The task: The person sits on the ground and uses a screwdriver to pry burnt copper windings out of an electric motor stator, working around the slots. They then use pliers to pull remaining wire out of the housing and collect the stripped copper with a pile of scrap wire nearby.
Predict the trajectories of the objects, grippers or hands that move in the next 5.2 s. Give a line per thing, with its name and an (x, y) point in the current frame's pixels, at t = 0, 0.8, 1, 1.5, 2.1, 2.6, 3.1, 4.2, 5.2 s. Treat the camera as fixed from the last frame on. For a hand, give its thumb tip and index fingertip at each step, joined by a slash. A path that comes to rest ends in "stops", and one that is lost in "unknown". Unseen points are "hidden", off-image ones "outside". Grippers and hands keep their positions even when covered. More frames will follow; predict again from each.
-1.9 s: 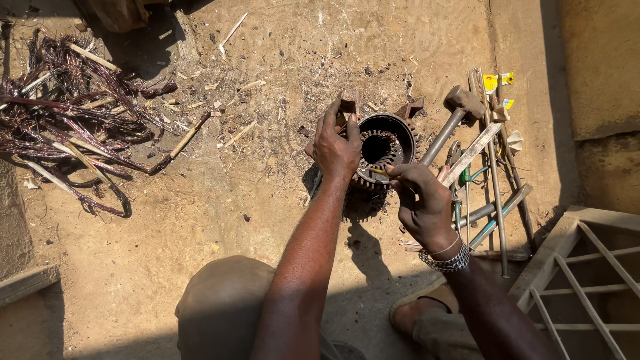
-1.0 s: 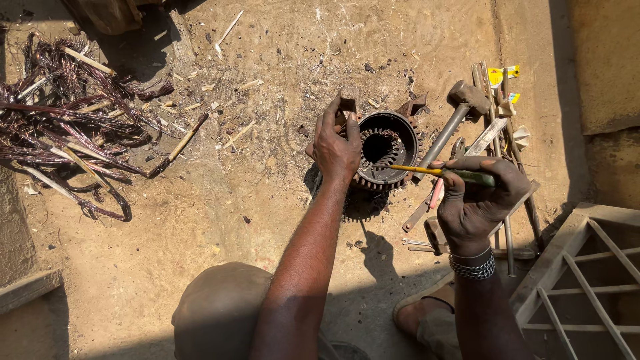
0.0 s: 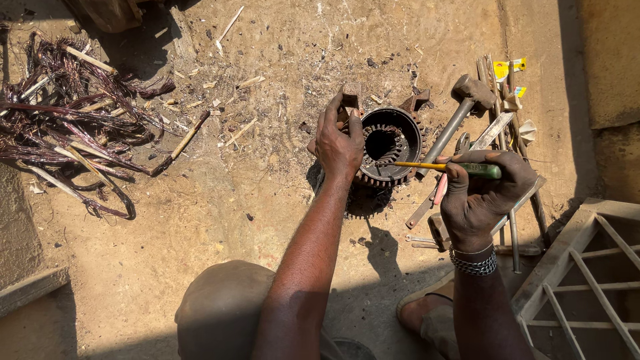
screwdriver with green handle and yellow shaft: (440, 167) (404, 157) (415, 175) (450, 173) (433, 170) (393, 174) (390, 181) (422, 181) (414, 177)
right hand: (449, 164)/(490, 160) (400, 152)/(418, 139) (414, 164)/(428, 157) (457, 174)/(475, 169) (443, 166)/(464, 161) (386, 159)/(402, 157) (374, 179)/(377, 179) (470, 202)/(426, 178) (456, 194)/(421, 170)

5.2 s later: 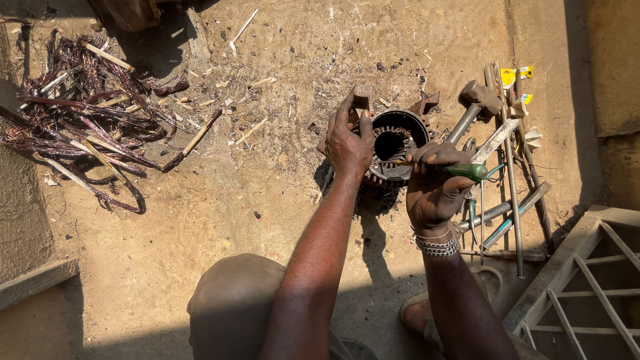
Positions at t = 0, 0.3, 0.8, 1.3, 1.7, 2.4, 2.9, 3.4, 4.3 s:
screwdriver with green handle and yellow shaft: (430, 167) (421, 162) (410, 160) (399, 167) (396, 157) (423, 169) (433, 172) (397, 171) (428, 175)
right hand: (473, 183)/(437, 160) (453, 177)/(421, 162) (437, 171)/(411, 163) (393, 167)/(388, 169) (399, 156)/(392, 150) (410, 165)/(416, 162) (418, 168)/(427, 164) (389, 171)/(387, 165) (411, 172)/(417, 171)

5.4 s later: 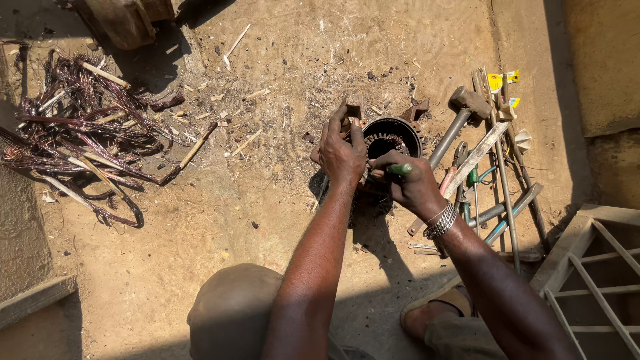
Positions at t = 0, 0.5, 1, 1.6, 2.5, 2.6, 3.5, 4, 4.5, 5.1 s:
screwdriver with green handle and yellow shaft: (385, 168) (442, 144) (417, 151) (403, 167) (414, 170) (413, 173) (391, 159) (447, 160) (425, 166) (418, 159)
right hand: (385, 165)/(379, 162) (436, 142)/(444, 137) (406, 149)/(414, 146) (393, 163)/(398, 163) (405, 171)/(411, 168) (406, 177)/(408, 175) (382, 171)/(382, 167) (434, 158)/(437, 154) (412, 164)/(415, 161) (405, 154)/(411, 154)

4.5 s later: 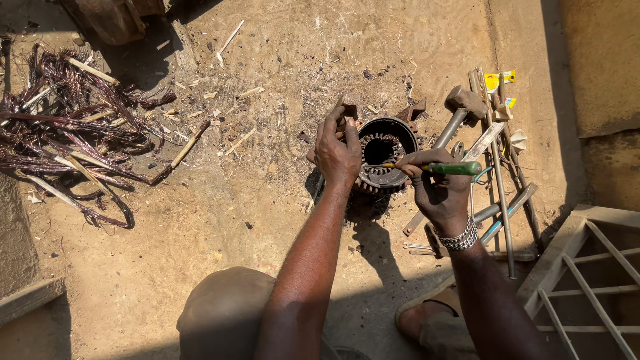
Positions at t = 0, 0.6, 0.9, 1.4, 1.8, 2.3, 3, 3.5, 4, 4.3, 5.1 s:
screwdriver with green handle and yellow shaft: (418, 167) (411, 160) (379, 167) (439, 159) (420, 159) (409, 156) (390, 147) (400, 148) (400, 147) (387, 163) (413, 159)
left hand: (350, 122)/(339, 110) (349, 123)/(338, 109) (348, 124)/(339, 111) (342, 123)/(338, 112) (339, 126)/(337, 113) (338, 126)/(336, 113) (337, 127)/(335, 113) (336, 128)/(334, 113) (337, 127)/(334, 113) (335, 127)/(333, 112) (329, 131)/(331, 117)
right hand: (404, 165)/(407, 162) (397, 154)/(404, 154) (368, 161)/(378, 161) (424, 154)/(434, 152) (402, 153)/(412, 149) (393, 150)/(404, 149) (380, 144)/(390, 140) (382, 143)/(394, 142) (385, 143)/(398, 141) (374, 157)/(382, 154) (398, 152)/(405, 151)

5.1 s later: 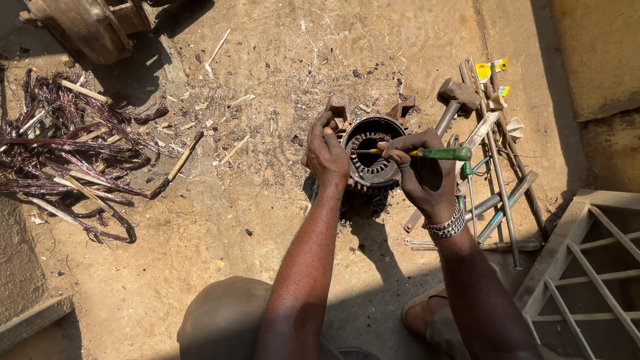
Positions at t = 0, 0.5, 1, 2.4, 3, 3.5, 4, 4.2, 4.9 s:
screwdriver with green handle and yellow shaft: (408, 153) (408, 157) (407, 168) (363, 150) (373, 146) (480, 80) (418, 149) (406, 153) (395, 146)
right hand: (392, 146)/(400, 145) (391, 151)/(398, 149) (392, 160)/(399, 158) (358, 150)/(366, 142) (360, 150)/(367, 150) (456, 80)/(444, 87) (400, 146)/(409, 140) (391, 152)/(399, 145) (379, 147)/(388, 141)

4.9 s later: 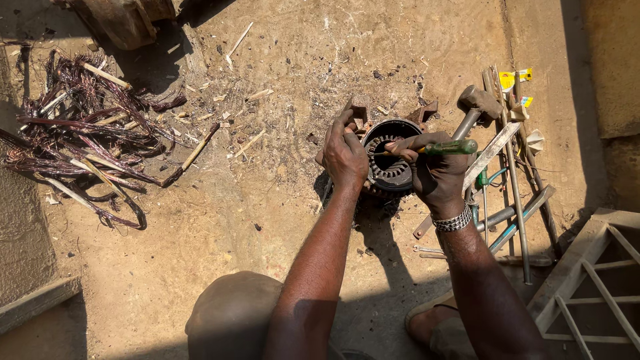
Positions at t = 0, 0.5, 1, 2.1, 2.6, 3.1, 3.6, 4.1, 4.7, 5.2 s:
screwdriver with green handle and yellow shaft: (417, 151) (395, 151) (465, 134) (411, 113) (391, 130) (444, 140) (446, 141) (446, 145) (438, 153) (441, 152)
right hand: (400, 151)/(410, 146) (380, 153)/(382, 148) (435, 128)/(443, 124) (398, 114)/(404, 111) (389, 139)/(381, 132) (428, 137)/(434, 133) (431, 136)/(434, 134) (430, 144)/(432, 139) (421, 150)/(428, 146) (424, 150)/(429, 146)

